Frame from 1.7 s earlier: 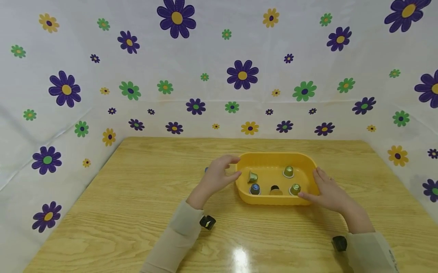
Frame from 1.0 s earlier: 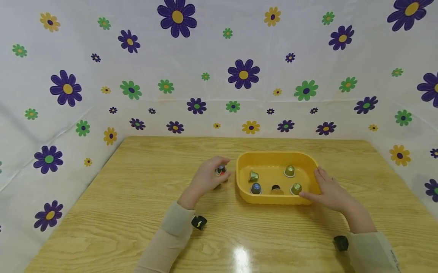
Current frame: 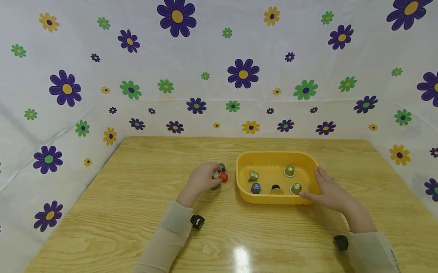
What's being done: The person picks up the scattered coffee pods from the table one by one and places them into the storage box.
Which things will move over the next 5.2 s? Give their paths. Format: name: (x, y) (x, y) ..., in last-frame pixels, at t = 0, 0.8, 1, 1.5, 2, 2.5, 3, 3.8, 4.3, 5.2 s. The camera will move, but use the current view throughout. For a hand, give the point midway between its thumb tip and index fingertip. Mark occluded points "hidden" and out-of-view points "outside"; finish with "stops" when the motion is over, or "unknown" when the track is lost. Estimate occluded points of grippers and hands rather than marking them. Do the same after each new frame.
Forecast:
dark gray coffee pod: (216, 187) (216, 182) (216, 183) (215, 186) (215, 186) (216, 184) (216, 181) (217, 175) (217, 164) (218, 162)
left hand: (215, 173) (214, 180) (213, 181) (211, 183) (211, 184) (212, 182) (213, 181) (214, 174) (213, 165) (214, 163)

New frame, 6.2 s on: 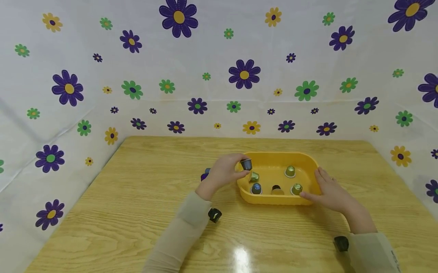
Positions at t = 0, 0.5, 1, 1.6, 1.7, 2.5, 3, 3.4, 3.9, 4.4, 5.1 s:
dark gray coffee pod: (246, 165) (262, 169) (266, 173) (268, 176) (268, 176) (269, 180) (268, 183) stops
left hand: (241, 165) (255, 170) (259, 173) (260, 176) (260, 176) (261, 179) (260, 181) stops

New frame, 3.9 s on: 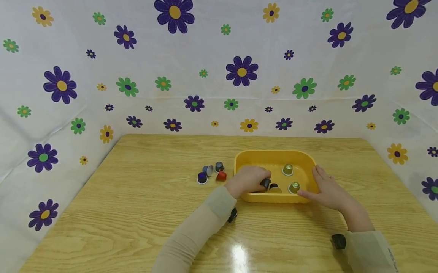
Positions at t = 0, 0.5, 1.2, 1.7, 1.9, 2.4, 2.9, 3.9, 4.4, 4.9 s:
left hand: (256, 182) (256, 182) (256, 182) (257, 181) (259, 178) (259, 172) (251, 168) (212, 159) (205, 159) (203, 162)

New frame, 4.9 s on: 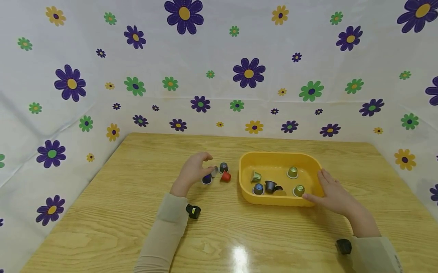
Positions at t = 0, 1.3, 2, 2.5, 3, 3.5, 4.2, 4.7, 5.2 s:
purple coffee pod: (207, 179) (206, 176) (206, 178) (207, 178) (207, 175) (206, 170) (213, 166) (231, 163) (252, 163)
left hand: (208, 162) (205, 175) (204, 175) (203, 175) (203, 172) (203, 167) (210, 164) (227, 161) (246, 162)

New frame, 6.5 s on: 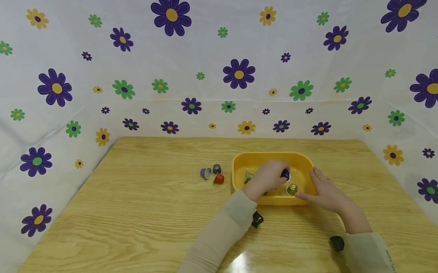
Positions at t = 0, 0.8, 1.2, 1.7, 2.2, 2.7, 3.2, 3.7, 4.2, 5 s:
purple coffee pod: (285, 174) (285, 179) (284, 182) (283, 184) (283, 186) (282, 187) stops
left hand: (277, 173) (275, 177) (275, 178) (274, 179) (272, 183) (271, 184) (272, 184) (277, 176) (276, 173) (254, 167)

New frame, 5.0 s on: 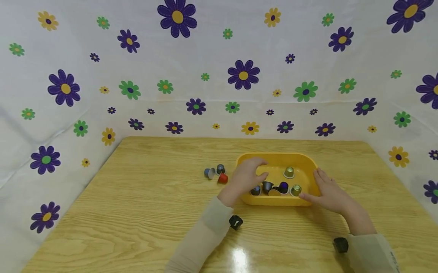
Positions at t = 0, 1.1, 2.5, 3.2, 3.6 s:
left hand: (258, 167) (221, 160) (217, 179) (226, 179) (228, 181)

